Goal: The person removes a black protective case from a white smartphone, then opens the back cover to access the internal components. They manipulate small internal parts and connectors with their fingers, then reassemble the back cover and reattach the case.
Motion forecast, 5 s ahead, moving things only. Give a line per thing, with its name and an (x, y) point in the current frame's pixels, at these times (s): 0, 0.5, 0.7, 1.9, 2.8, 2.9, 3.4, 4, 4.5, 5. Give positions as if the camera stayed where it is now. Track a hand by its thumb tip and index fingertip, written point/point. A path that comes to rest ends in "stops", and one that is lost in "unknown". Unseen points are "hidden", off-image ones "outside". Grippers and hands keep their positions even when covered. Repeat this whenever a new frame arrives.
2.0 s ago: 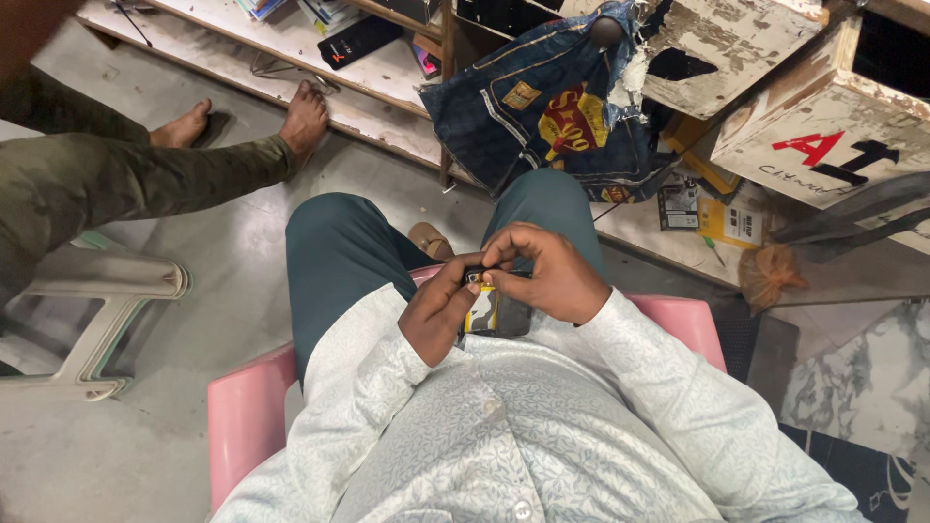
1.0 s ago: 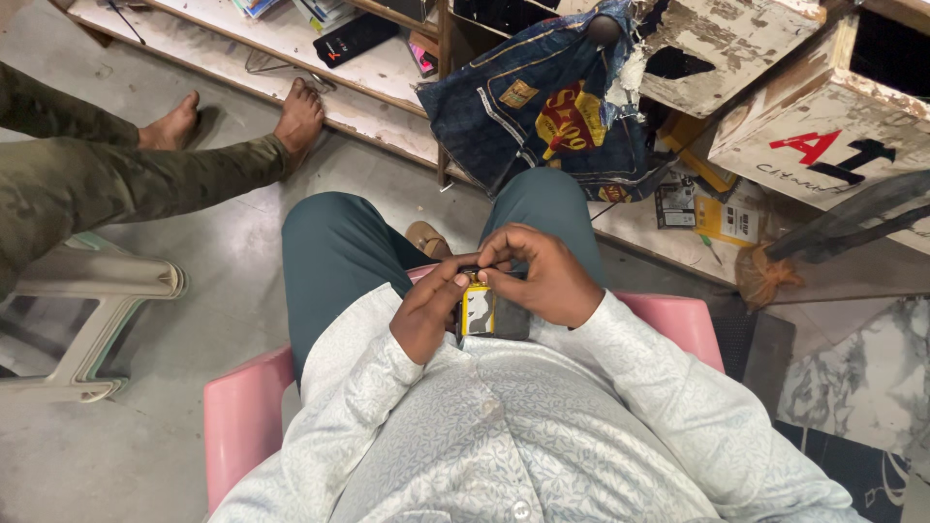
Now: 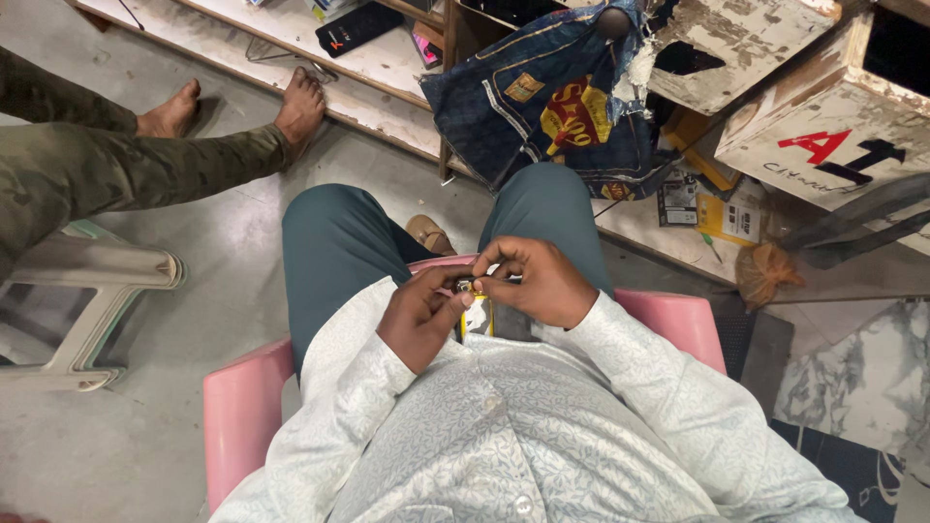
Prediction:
left hand: (470, 297)/(474, 274) (465, 298)/(459, 284) (465, 298)/(458, 284) (460, 303)/(464, 291) (460, 300)/(455, 288) (460, 301)/(453, 288) (459, 303)/(456, 287) (465, 302)/(467, 291) (468, 301)/(464, 296) (472, 302)/(471, 290)

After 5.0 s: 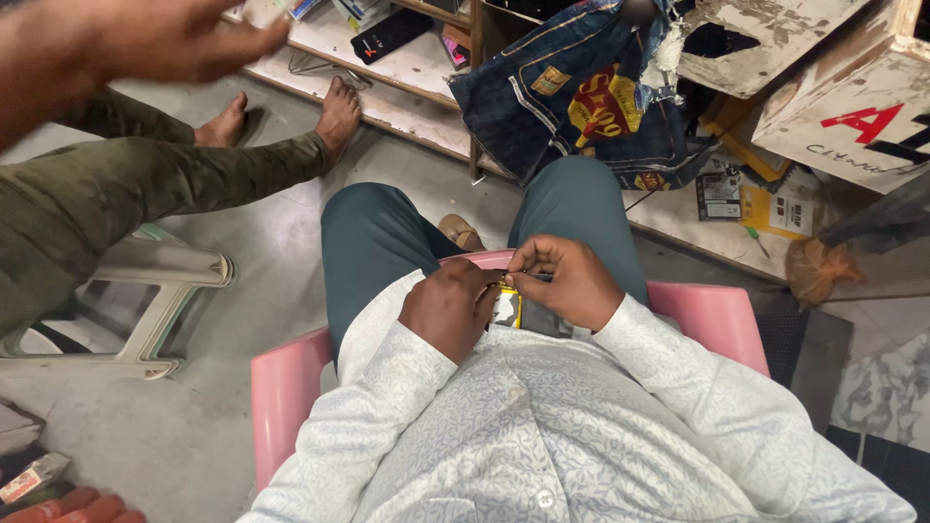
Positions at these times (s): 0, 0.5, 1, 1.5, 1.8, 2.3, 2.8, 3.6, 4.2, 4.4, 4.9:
small phone with yellow-edged battery: (506, 305) (505, 304) (501, 303) (494, 298) (507, 295) (582, 293) (572, 295) (571, 293) stops
white phone back cover with dark lining: (542, 314) (540, 311) (536, 308) (530, 293) (545, 290) (617, 283) (607, 284) (609, 285) (586, 304) stops
left hand: (495, 294)/(494, 282) (492, 293)/(491, 278) (484, 285)/(483, 278) (467, 285)/(469, 279) (471, 281)/(473, 275) (554, 273)/(559, 266) stops
right hand: (511, 283)/(515, 274) (511, 281)/(512, 273) (510, 267)/(503, 269) (506, 307)/(491, 256) (517, 297)/(506, 251) (587, 291)/(578, 257) (575, 290)/(568, 254) (578, 288)/(568, 259) (581, 274)/(573, 262) stops

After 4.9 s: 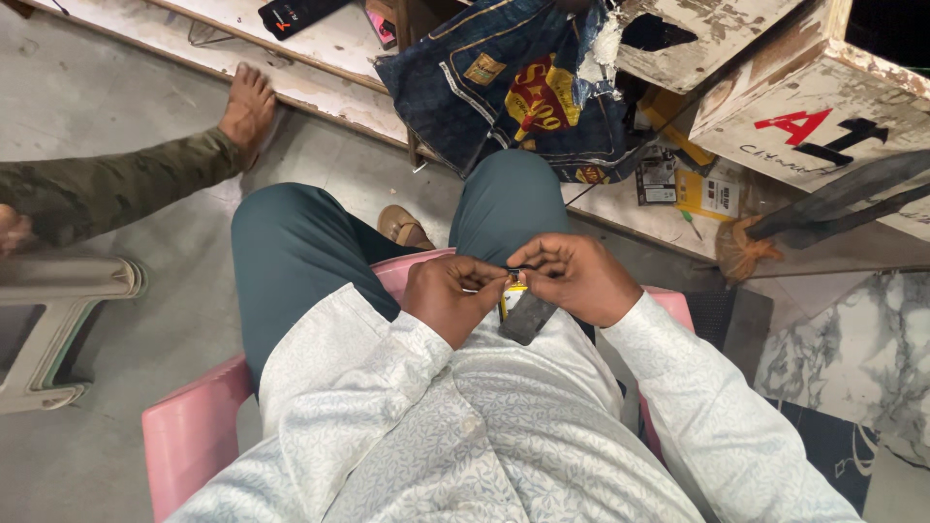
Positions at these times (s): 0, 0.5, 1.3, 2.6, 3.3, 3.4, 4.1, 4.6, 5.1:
right hand: (525, 282)/(512, 267) (524, 284)/(517, 270) (519, 286)/(520, 273) (524, 287)/(519, 272) (525, 287)/(521, 271) (523, 287)/(519, 272) (522, 290)/(521, 273) (524, 294)/(536, 284) (528, 287)/(526, 280)

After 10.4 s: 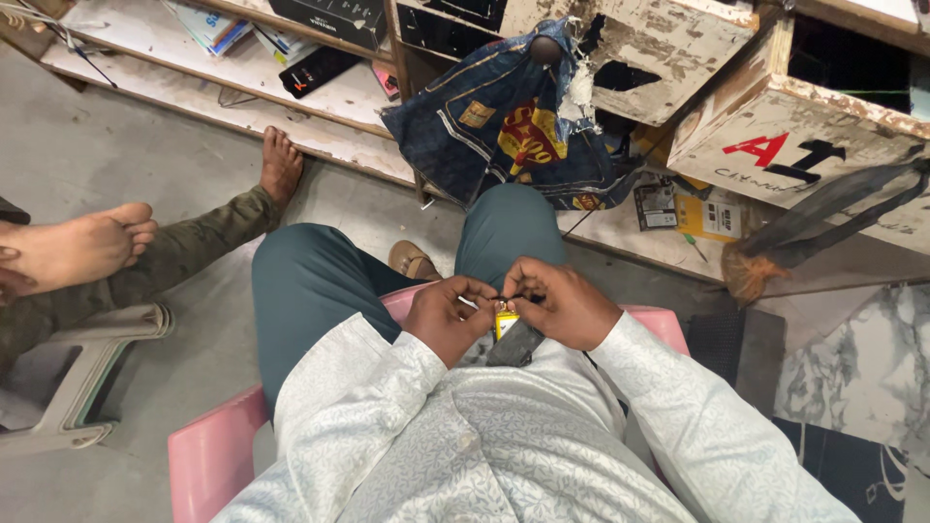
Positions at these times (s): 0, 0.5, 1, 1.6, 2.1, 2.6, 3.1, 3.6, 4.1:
small phone with yellow-edged battery: (504, 323) (498, 322) (496, 324) (496, 323) (495, 323) (495, 325) (493, 318) (485, 316) (492, 324)
white phone back cover with dark lining: (517, 340) (514, 335) (513, 335) (510, 337) (508, 337) (507, 339) (507, 333) (504, 323) (517, 315)
left hand: (493, 311)/(492, 298) (484, 309)/(484, 299) (485, 310)/(487, 298) (483, 310)/(486, 299) (480, 310)/(486, 298) (481, 310)/(488, 297) (478, 309)/(482, 295) (469, 305)/(473, 289) (471, 308)/(474, 289)
right hand: (513, 308)/(511, 296) (514, 304)/(511, 295) (510, 313)/(511, 304) (511, 306)/(504, 300) (511, 311)/(506, 306) (510, 312)/(498, 304) (530, 286)/(520, 280) (525, 312)/(516, 289) (529, 298)/(518, 278)

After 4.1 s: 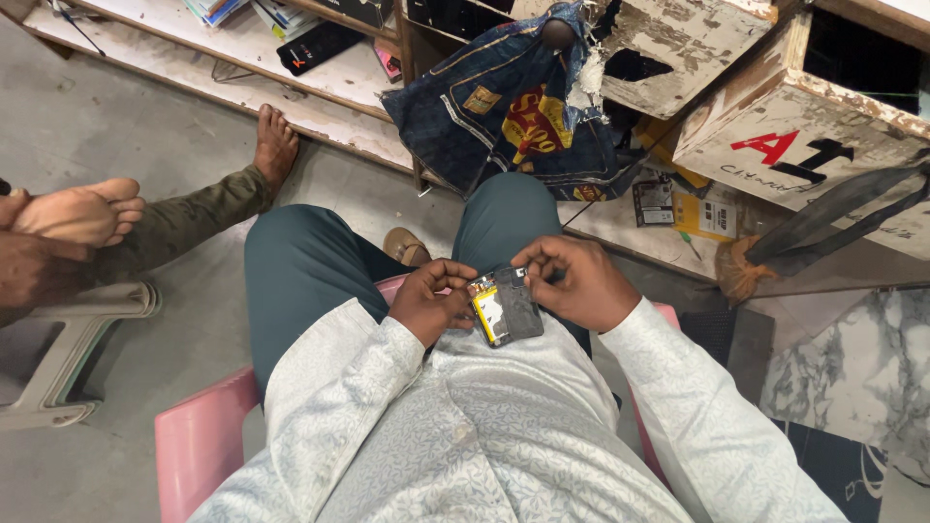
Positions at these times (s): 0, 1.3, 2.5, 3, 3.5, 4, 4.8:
white phone back cover with dark lining: (517, 302) (519, 299) (518, 296) (522, 298) (522, 296) (522, 295) (495, 312)
right hand: (531, 286)/(520, 265) (499, 299)/(494, 287) (498, 300)/(491, 287) (507, 292)/(499, 266) (518, 293)/(506, 259) (521, 293)/(506, 256) (481, 332)/(475, 274)

